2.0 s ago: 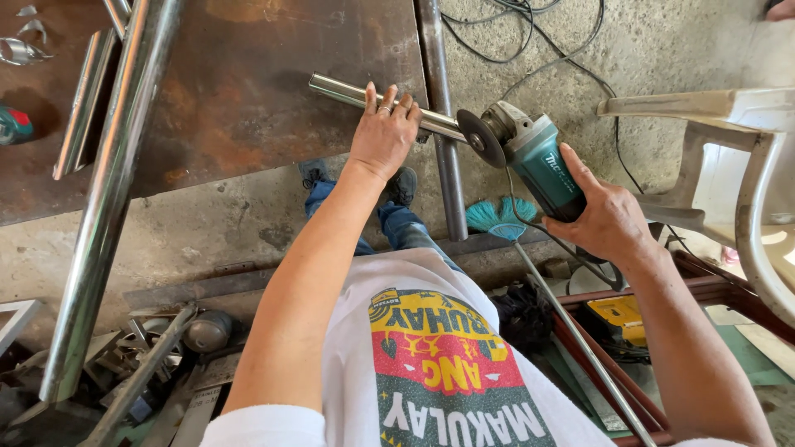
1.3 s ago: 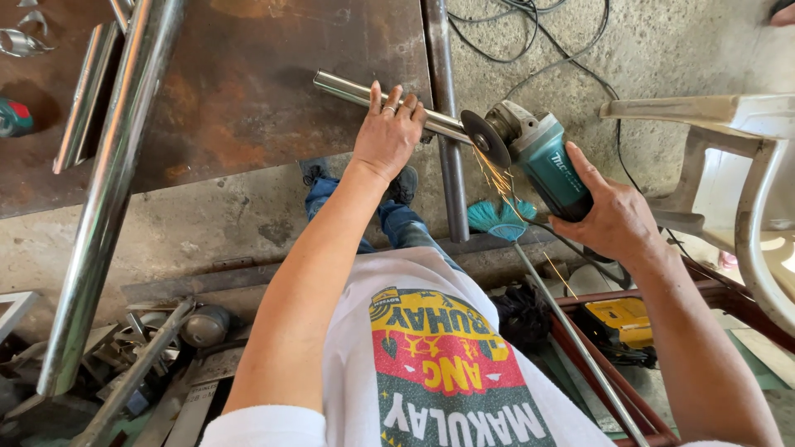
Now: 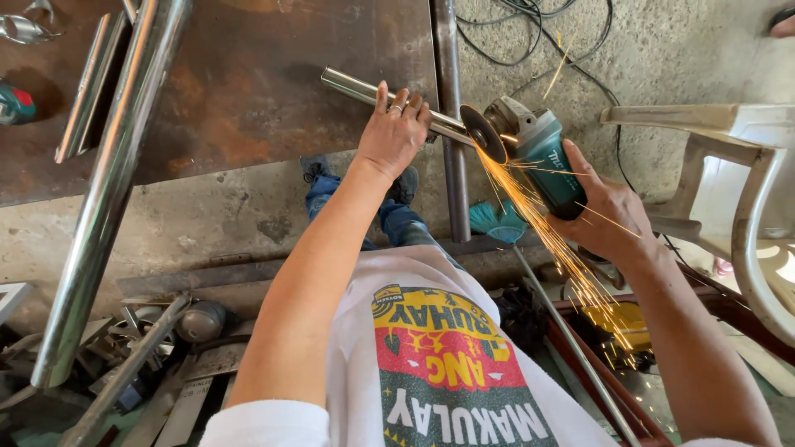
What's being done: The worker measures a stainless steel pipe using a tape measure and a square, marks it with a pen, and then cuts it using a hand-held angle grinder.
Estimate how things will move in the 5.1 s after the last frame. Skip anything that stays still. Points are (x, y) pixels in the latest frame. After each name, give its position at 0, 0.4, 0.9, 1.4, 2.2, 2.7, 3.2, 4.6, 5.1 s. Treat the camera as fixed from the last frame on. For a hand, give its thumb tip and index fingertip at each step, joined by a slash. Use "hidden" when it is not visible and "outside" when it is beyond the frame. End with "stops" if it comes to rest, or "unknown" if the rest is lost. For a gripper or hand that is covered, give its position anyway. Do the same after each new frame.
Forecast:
short stainless steel pipe: (400, 106) (401, 104) (426, 155) (440, 173) (442, 177) (444, 179) (448, 181) (452, 183) (461, 181)
teal Makita angle grinder: (539, 154) (536, 149) (557, 186) (550, 198) (543, 200) (543, 201) stops
left hand: (417, 121)/(420, 104) (416, 120)/(421, 103) (410, 162)/(413, 146) (429, 182)/(421, 166) (436, 192)/(420, 178) (437, 193)/(421, 181) (433, 185)/(426, 182) (433, 189)/(427, 184) (462, 205)/(437, 201)
right hand: (555, 227)/(569, 141) (553, 218)/(568, 138) (555, 258)/(595, 187) (543, 263)/(581, 194) (544, 264)/(573, 195) (544, 264)/(574, 196) (543, 263)/(574, 195) (538, 264)/(574, 200) (538, 270)/(576, 205)

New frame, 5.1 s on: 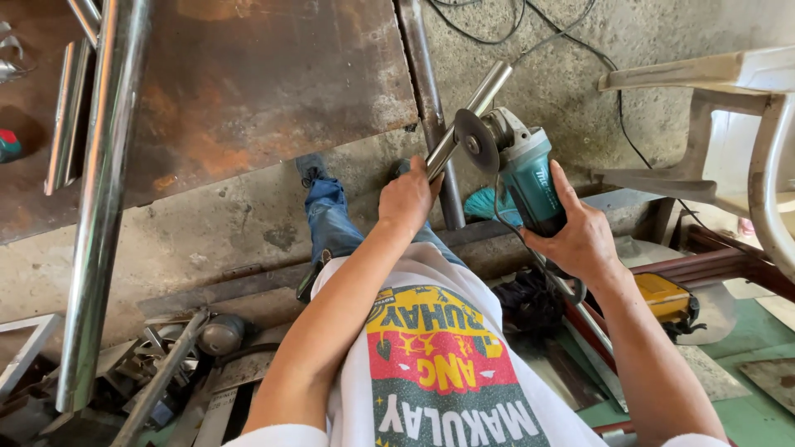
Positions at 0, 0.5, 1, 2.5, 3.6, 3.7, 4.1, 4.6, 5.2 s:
left hand: (444, 178)/(420, 177) (445, 176)/(423, 177) (446, 176)/(419, 166) (454, 159)/(438, 181) (449, 159)/(435, 176) (451, 158)/(437, 177) (455, 161)/(439, 179) stops

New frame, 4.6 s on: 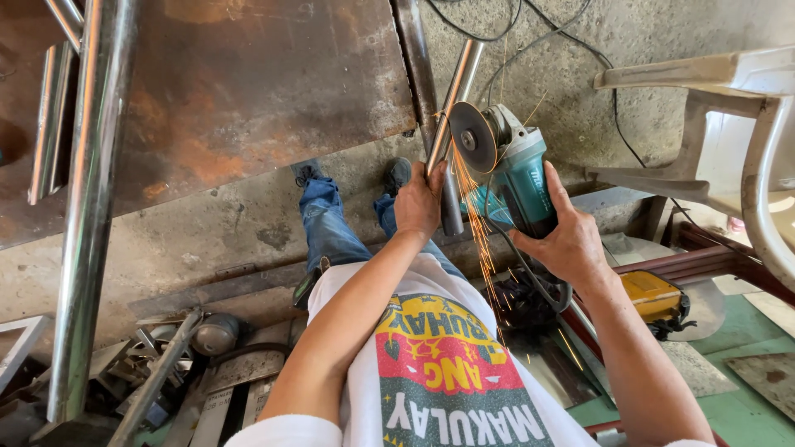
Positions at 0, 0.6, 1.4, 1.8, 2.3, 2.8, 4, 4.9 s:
teal Makita angle grinder: (518, 166) (519, 163) (518, 164) (519, 162) (522, 157) (534, 158) (536, 162) (539, 170)
left hand: (446, 164)/(431, 179) (446, 166)/(428, 179) (444, 169)/(418, 176) (446, 169)/(419, 176) (446, 170)/(419, 173) (446, 172)/(417, 174) (444, 174)/(417, 173) (434, 174)/(409, 167)
right hand: (512, 232)/(547, 163) (515, 231)/(549, 158) (512, 231)/(549, 159) (512, 233)/(549, 159) (514, 228)/(549, 152) (522, 227)/(565, 157) (529, 234)/(564, 157) (536, 239)/(570, 163)

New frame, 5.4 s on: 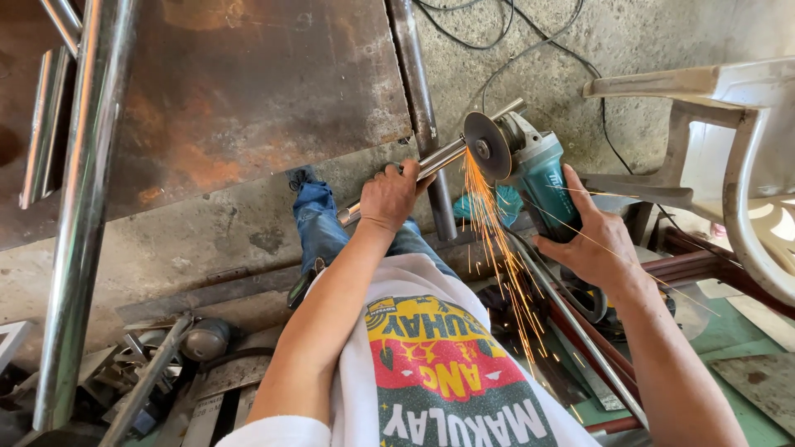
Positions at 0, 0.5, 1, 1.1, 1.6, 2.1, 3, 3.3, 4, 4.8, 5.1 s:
short stainless steel pipe: (432, 161) (431, 162) (430, 164) (431, 164) (404, 168) (404, 170) (415, 167) (414, 169) (378, 121) (375, 111) (375, 110)
teal Makita angle grinder: (535, 173) (534, 171) (532, 167) (535, 171) (534, 183) (526, 188) (524, 184) (521, 182) (524, 164) (517, 168) (516, 159)
left hand: (430, 176)/(403, 165) (430, 175)/(402, 164) (432, 174)/(403, 165) (432, 175)/(404, 166) (394, 156)/(381, 166) (391, 156)/(381, 168) (387, 164)/(386, 178) (389, 166)/(387, 178) (377, 124)/(393, 110) stops
right hand: (532, 244)/(562, 166) (532, 243)/(562, 167) (528, 239)/(560, 165) (531, 241)/(564, 165) (535, 251)/(566, 174) (530, 252)/(556, 179) (525, 249)/(555, 178) (527, 245)/(554, 175) (527, 233)/(558, 156) (532, 232)/(549, 155) (537, 227)/(547, 146)

